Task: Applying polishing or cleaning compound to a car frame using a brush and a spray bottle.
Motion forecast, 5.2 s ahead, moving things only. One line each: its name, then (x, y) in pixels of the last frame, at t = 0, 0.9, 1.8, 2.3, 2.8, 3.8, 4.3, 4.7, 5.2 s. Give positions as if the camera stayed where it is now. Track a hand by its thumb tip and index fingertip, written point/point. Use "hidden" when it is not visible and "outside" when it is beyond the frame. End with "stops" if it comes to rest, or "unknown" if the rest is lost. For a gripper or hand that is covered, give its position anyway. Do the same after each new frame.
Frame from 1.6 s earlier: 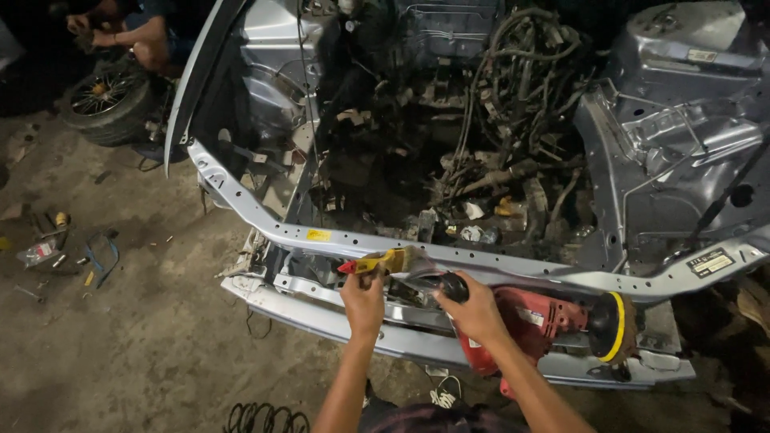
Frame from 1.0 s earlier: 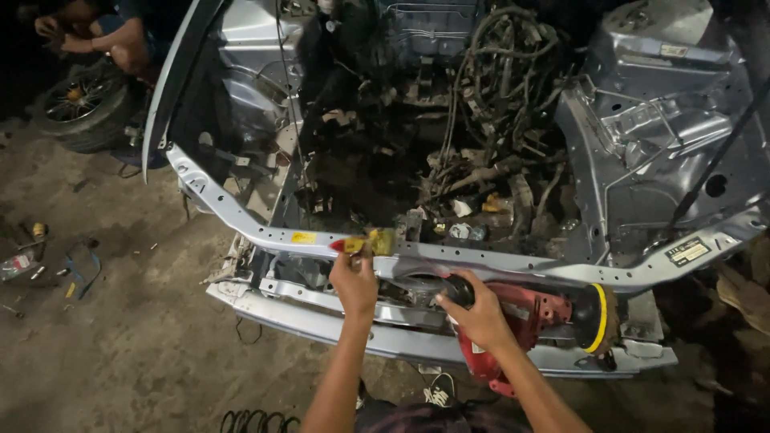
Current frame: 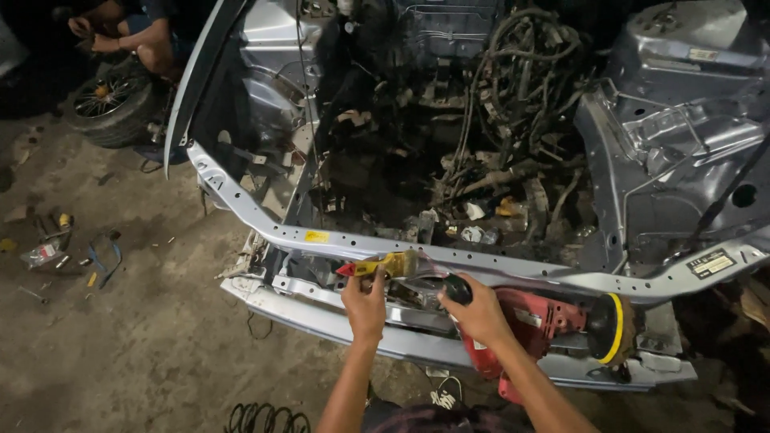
yellow paintbrush with red tip: (378, 265) (401, 255) (415, 257) (421, 257) (419, 255) (350, 293) (362, 283) (317, 264) (272, 264)
red spray can with black cap: (472, 327) (500, 340) (503, 346) (503, 346) (508, 349) (443, 356) (437, 354) (410, 350) (361, 330)
left hand: (379, 272)/(377, 278) (404, 259)/(400, 263) (416, 261)/(412, 262) (422, 264)/(419, 259) (414, 263)/(411, 262) (352, 299)/(346, 290) (362, 292)/(358, 283) (316, 278)/(314, 265) (271, 268)/(271, 257)
right hand: (437, 298)/(444, 287) (470, 299)/(474, 292) (473, 304)/(476, 302) (472, 305)/(481, 297) (478, 312)/(487, 298) (409, 326)/(416, 310) (410, 320)/(419, 305) (383, 314)/(394, 294) (330, 296)/(341, 286)

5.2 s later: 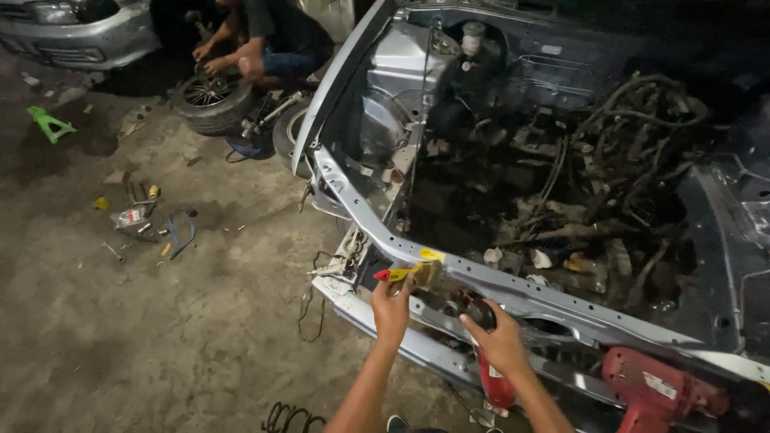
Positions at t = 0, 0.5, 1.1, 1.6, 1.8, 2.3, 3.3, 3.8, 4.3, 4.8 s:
yellow paintbrush with red tip: (408, 273) (404, 265) (389, 258) (368, 244) (385, 248) (364, 234) (309, 184) (296, 181) (305, 179) (303, 182)
red spray can with black cap: (491, 357) (469, 348) (479, 337) (491, 324) (489, 319) (449, 296) (349, 252) (350, 243) (366, 240) (363, 231)
left hand: (410, 277)/(405, 267) (404, 268)/(401, 263) (386, 261)/(383, 262) (378, 262)/(373, 244) (383, 260)/(381, 247) (357, 236)/(357, 231) (310, 194)/(309, 188) (303, 190)/(300, 184) (309, 191)/(306, 191) (307, 196)/(305, 186)
right hand: (464, 316)/(470, 308) (449, 310)/(460, 298) (454, 306)/(463, 292) (463, 298)/(468, 287) (459, 292)/(463, 278) (421, 268)/(426, 263) (337, 224)/(347, 220) (334, 214)/(347, 213) (349, 211)/(357, 211) (344, 209)/(352, 195)

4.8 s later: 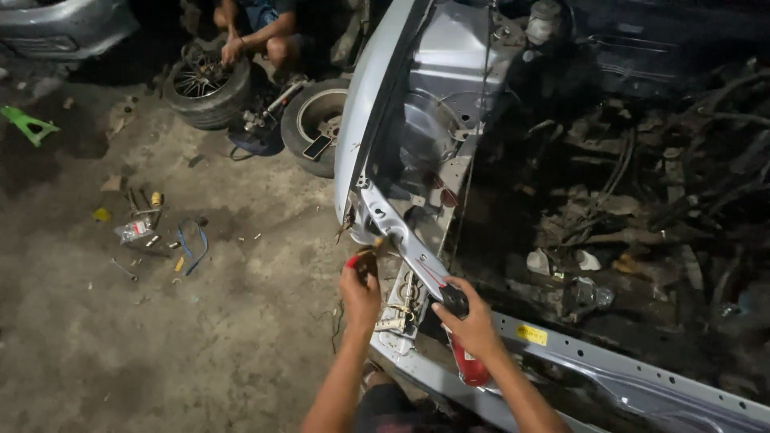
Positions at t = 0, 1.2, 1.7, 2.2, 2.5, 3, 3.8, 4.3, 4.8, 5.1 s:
yellow paintbrush with red tip: (367, 251) (310, 165) (283, 171) (280, 173) (278, 164) (278, 171) (272, 170) (281, 168) (283, 143) (306, 163)
red spray can with black cap: (464, 337) (358, 249) (351, 244) (346, 242) (345, 244) (345, 243) (339, 243) (337, 235) (335, 236) (337, 242)
left hand: (374, 271)/(369, 256) (310, 173)/(311, 164) (285, 173)/(284, 174) (282, 176)/(283, 176) (280, 167)/(280, 168) (281, 174)/(279, 174) (275, 173)/(275, 173) (283, 174)/(282, 173) (286, 152)/(282, 148) (307, 166)/(305, 164)
right hand: (436, 306)/(441, 282) (346, 216)/(367, 209) (340, 209)/(351, 210) (338, 206)/(353, 203) (334, 209)/(346, 209) (333, 208)/(343, 207) (328, 205)/(339, 206) (323, 198)/(339, 197) (322, 202)/(344, 194) (326, 210)/(344, 195)

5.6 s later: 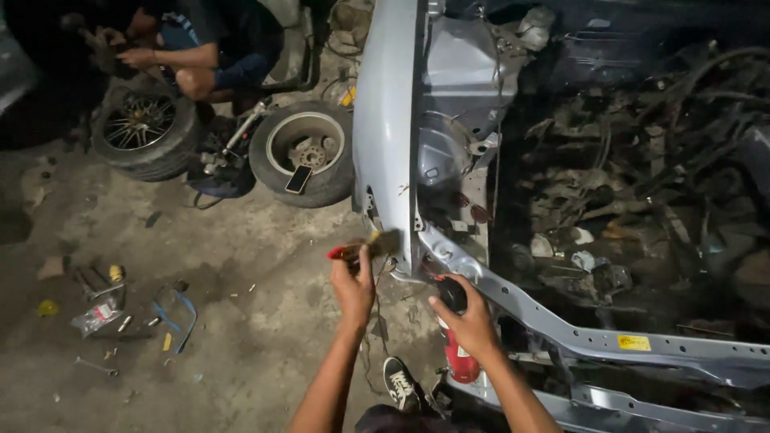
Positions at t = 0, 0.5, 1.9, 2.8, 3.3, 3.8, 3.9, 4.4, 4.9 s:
yellow paintbrush with red tip: (363, 248) (398, 295) (391, 223) (397, 179) (381, 198) (360, 194) (359, 220) (366, 221) (373, 212)
red spray can with black cap: (458, 333) (454, 348) (272, 242) (318, 163) (331, 133) (319, 129) (320, 127) (326, 137) (325, 145)
left hand: (367, 252)/(365, 249) (410, 304)/(405, 293) (287, 243)/(297, 220) (333, 168)/(347, 158) (325, 146)/(354, 144) (325, 138)/(349, 144) (326, 137)/(352, 144) (334, 149)/(356, 152) (337, 159)/(355, 159)
right hand: (433, 299)/(439, 280) (423, 330)/(417, 313) (377, 243)/(379, 240) (392, 175)/(382, 179) (379, 193)/(394, 195) (360, 186)/(370, 192) (360, 207)/(369, 218) (364, 212)/(376, 219) (373, 208)/(383, 208)

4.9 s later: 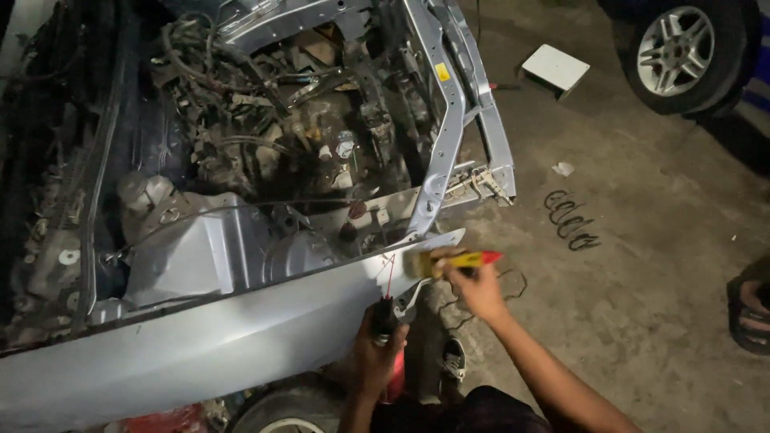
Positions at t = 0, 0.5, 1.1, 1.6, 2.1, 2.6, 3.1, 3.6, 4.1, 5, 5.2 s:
yellow paintbrush with red tip: (452, 261) (440, 269) (429, 266) (429, 281) (413, 308) (399, 289) (424, 273) (424, 270) (401, 291) (396, 289) (430, 279)
red spray can with black cap: (389, 352) (384, 343) (338, 357) (304, 362) (306, 364) (309, 348) (316, 337) (311, 338) (315, 341) (310, 344) (307, 344)
left hand: (404, 326)/(393, 309) (401, 319)/(385, 295) (362, 339)/(356, 318) (330, 348)/(332, 327) (332, 353)/(337, 330) (335, 334)/(338, 316) (338, 319)/(345, 296) (334, 315)/(344, 295) (338, 320)/(347, 299) (332, 324)/(340, 302) (329, 323)/(338, 299)
right hand: (447, 263)/(444, 252) (440, 273)/(438, 262) (419, 266)/(423, 258) (417, 282)/(423, 280) (409, 304)/(411, 302) (395, 293)/(401, 290) (416, 279)/(416, 269) (412, 271)/(417, 265) (398, 292)/(397, 289) (390, 292)/(390, 285) (421, 282)/(425, 274)

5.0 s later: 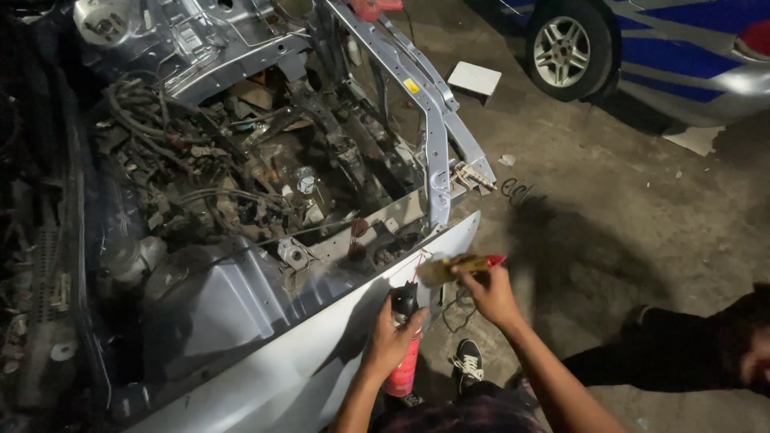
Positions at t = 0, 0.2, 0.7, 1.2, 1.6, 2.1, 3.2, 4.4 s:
yellow paintbrush with red tip: (462, 266) (489, 248) (478, 268) (459, 275) (461, 267) (483, 237) (479, 208) (473, 209)
red spray can with black cap: (403, 340) (401, 340) (401, 347) (399, 350) (401, 348) (404, 337) (425, 301) (457, 311)
left hand: (424, 310)/(413, 294) (423, 310)/(411, 292) (423, 316)/(415, 296) (421, 319)/(413, 308) (424, 317)/(414, 301) (426, 305)/(417, 290) (442, 258)/(430, 260) (460, 267)/(445, 269)
right hand: (458, 270)/(454, 265) (482, 253)/(481, 246) (476, 271)/(474, 265) (457, 278)/(454, 276) (460, 271)/(456, 266) (478, 241)/(477, 235) (472, 206)/(477, 215) (464, 211)/(474, 222)

